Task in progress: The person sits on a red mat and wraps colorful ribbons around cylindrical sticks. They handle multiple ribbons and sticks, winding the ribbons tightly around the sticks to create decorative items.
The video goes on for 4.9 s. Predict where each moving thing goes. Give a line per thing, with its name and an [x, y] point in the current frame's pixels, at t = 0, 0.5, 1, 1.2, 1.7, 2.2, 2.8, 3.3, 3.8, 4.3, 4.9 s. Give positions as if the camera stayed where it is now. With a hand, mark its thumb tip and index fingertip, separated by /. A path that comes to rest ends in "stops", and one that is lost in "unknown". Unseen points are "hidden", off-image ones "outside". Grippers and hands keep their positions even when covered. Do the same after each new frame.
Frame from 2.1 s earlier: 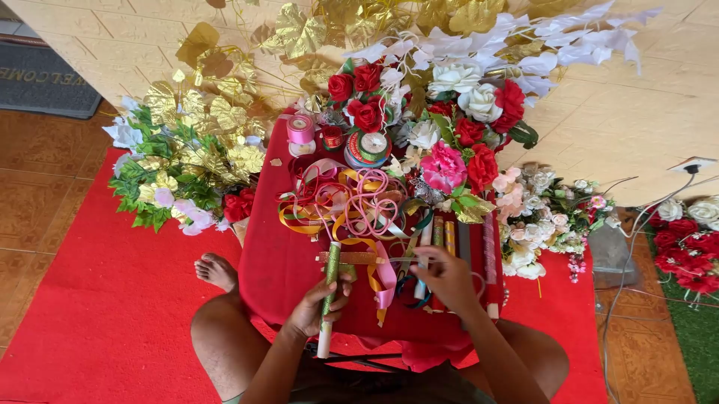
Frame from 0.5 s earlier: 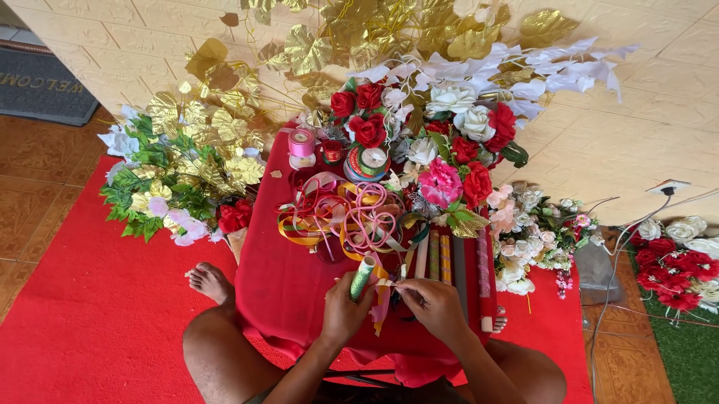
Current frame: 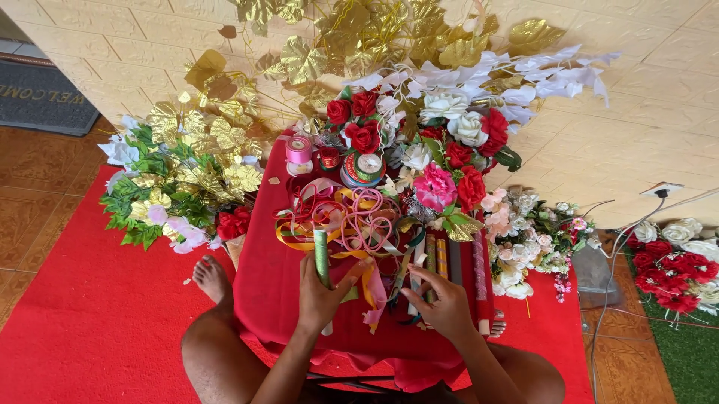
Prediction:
stick wrapped in green glitter ribbon: [322, 278] [357, 319] [371, 338] [370, 343] [370, 348] [367, 347] [367, 345] [367, 345] [364, 343] [362, 337] [362, 333]
left hand: [354, 278]/[325, 251] [364, 306]/[371, 293] [385, 326]/[384, 313] [385, 333]/[384, 315] [384, 333]/[386, 319] [381, 335]/[384, 319] [382, 334]/[385, 317] [382, 331]/[386, 315] [380, 329]/[381, 311] [378, 327]/[374, 309] [379, 328]/[370, 309]
right hand: [406, 293]/[410, 268] [415, 294]/[415, 277] [402, 300]/[397, 297] [397, 301]/[393, 300] [399, 303]/[396, 302] [402, 304]/[403, 303] [405, 300]/[408, 302] [408, 297]/[414, 301] [405, 301]/[399, 298] stops

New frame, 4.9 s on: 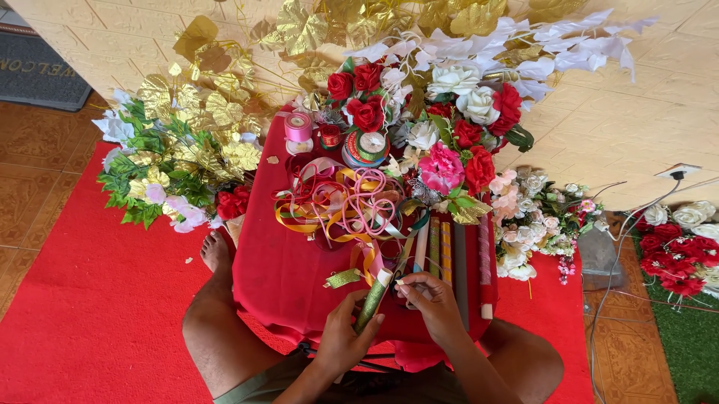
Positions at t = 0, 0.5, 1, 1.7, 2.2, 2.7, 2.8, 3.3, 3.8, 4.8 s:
stick wrapped in green glitter ribbon: [364, 320] [371, 328] [367, 328] [372, 333] [370, 345] [366, 342] [367, 341] [366, 339] [364, 341] [368, 324]
left hand: [382, 315]/[373, 296] [383, 317]/[378, 300] [385, 320]/[375, 299] [390, 322]/[377, 305] [379, 313]/[375, 314] [385, 319]/[379, 304] [385, 317]/[378, 303] [383, 313]/[377, 300] [381, 313]/[376, 297] [380, 316]/[382, 283]
right hand: [404, 288]/[400, 284] [402, 293]/[399, 294] [397, 292]/[398, 291] [395, 291]/[388, 282] [391, 300]/[388, 293] [387, 296]/[385, 288] [387, 294]/[383, 283] stops

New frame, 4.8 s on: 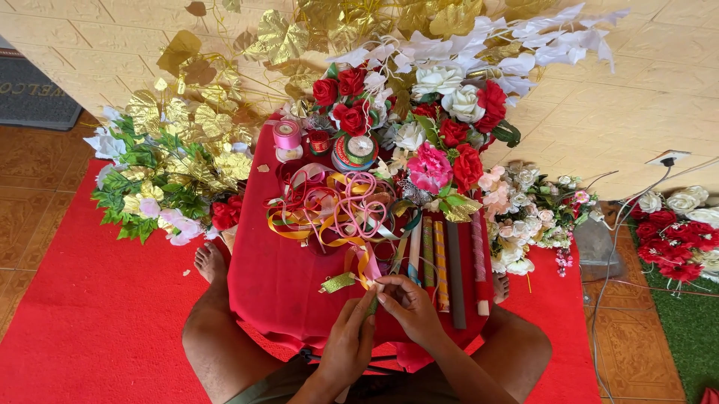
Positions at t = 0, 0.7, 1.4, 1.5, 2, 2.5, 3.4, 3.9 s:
stick wrapped in green glitter ribbon: [362, 325] [358, 342] [355, 347] [356, 347] [358, 350] [312, 315] [283, 296] [284, 297]
left hand: [373, 317]/[374, 284] [365, 311]/[365, 279] [360, 314]/[363, 281] [362, 315]/[364, 281] [362, 314]/[360, 283] [316, 285]/[317, 267] [276, 266]/[284, 256] [280, 265]/[290, 260]
right hand: [381, 296]/[375, 282] [385, 299]/[380, 289] [385, 303]/[380, 293] [383, 303]/[382, 297] [393, 292]/[390, 297] [420, 268]/[418, 268] [401, 263]/[399, 259] [394, 286]/[390, 281]

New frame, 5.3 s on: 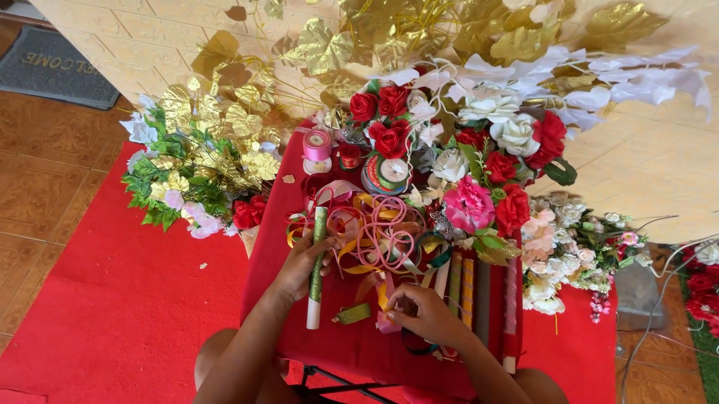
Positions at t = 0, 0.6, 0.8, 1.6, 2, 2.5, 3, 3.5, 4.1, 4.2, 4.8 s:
stick wrapped in green glitter ribbon: [317, 267] [351, 282] [359, 299] [342, 298] [334, 285] [356, 279] [375, 305] [376, 312] [371, 306] stops
yellow satin ribbon: [382, 290] [394, 291] [402, 291] [452, 277] [458, 268] [458, 289] [427, 277] [420, 263] [415, 275] [412, 276] [408, 297]
left hand: [334, 242]/[335, 237] [380, 280]/[377, 263] [391, 295]/[390, 280] [376, 308]/[394, 290] [365, 287]/[376, 267] [382, 257]/[383, 242] [388, 275]/[395, 268] [396, 282]/[399, 275] [398, 283]/[396, 273] [397, 286]/[393, 273] [404, 300]/[401, 283]
right hand: [387, 313]/[386, 310] [416, 308]/[405, 284] [421, 292]/[416, 277] [510, 270]/[506, 268] [550, 263]/[549, 255] [531, 258]/[522, 241] [441, 273]/[432, 268] [419, 281]/[418, 271] [407, 291]/[404, 284] [404, 294]/[403, 287] [402, 302]/[403, 287]

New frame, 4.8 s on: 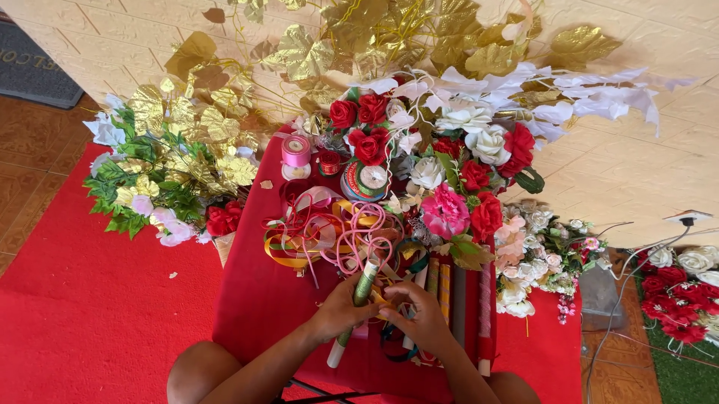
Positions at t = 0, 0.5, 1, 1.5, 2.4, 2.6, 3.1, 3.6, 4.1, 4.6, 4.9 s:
stick wrapped in green glitter ribbon: [353, 313] [359, 317] [368, 331] [369, 331] [354, 322] [354, 323] [325, 310] [363, 353] [331, 339] [257, 287] [259, 278]
yellow satin ribbon: [388, 303] [390, 304] [393, 306] [392, 303] [393, 296] [392, 297] [432, 277] [432, 327] [467, 319] [355, 280] [295, 306]
left hand: [384, 307]/[381, 289] [376, 291]/[381, 282] [387, 313]/[389, 290] [391, 317]/[386, 292] [372, 287]/[375, 276] [375, 290]/[376, 284] [328, 265]/[333, 261] [399, 347]/[403, 321] [373, 347]/[384, 326] [291, 269]/[289, 256] [287, 282]/[292, 266]
right hand: [382, 308]/[383, 293] [399, 296]/[397, 296] [393, 289]/[397, 295] [393, 287]/[397, 293] [409, 285]/[406, 269] [402, 289]/[398, 279] [488, 282]/[496, 271] [460, 313]/[467, 297] [590, 308]/[599, 301] [421, 306]/[431, 301] [318, 382]/[312, 334]

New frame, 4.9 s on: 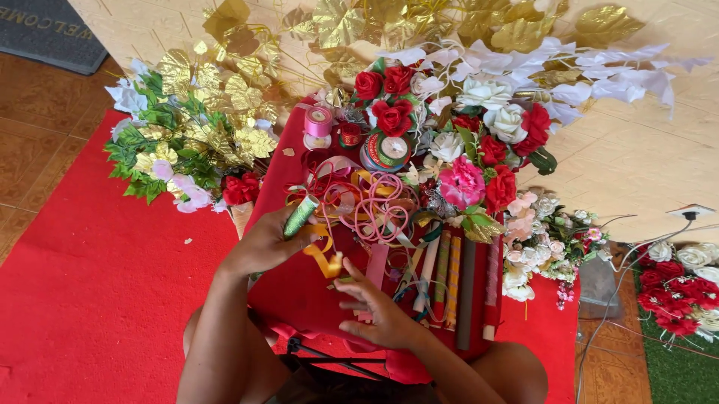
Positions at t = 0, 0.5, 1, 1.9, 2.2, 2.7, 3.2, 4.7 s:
stick wrapped in green glitter ribbon: [290, 228] [283, 210] [302, 200] [354, 268] [365, 278] [379, 303] [373, 290] [355, 275]
yellow satin ribbon: [324, 255] [300, 245] [303, 238] stops
thin grey ribbon: hidden hidden [424, 276] [405, 290] [406, 291] [420, 266] [415, 283] hidden
teal satin ribbon: hidden hidden hidden hidden [434, 300] [434, 300] hidden [510, 292]
left hand: [316, 233]/[320, 220] [306, 216]/[302, 206] [313, 203]/[313, 190] [385, 263]/[384, 256] [387, 290]/[387, 274] [408, 320]/[404, 288] [401, 302]/[398, 293] [376, 238]/[385, 249]
right hand: [341, 325]/[336, 284] [410, 265]/[406, 254] [442, 244]/[441, 239] [411, 278]/[411, 278] [431, 277]/[423, 276] [433, 270]/[428, 263] [432, 268]/[427, 263] [574, 282]/[571, 276]

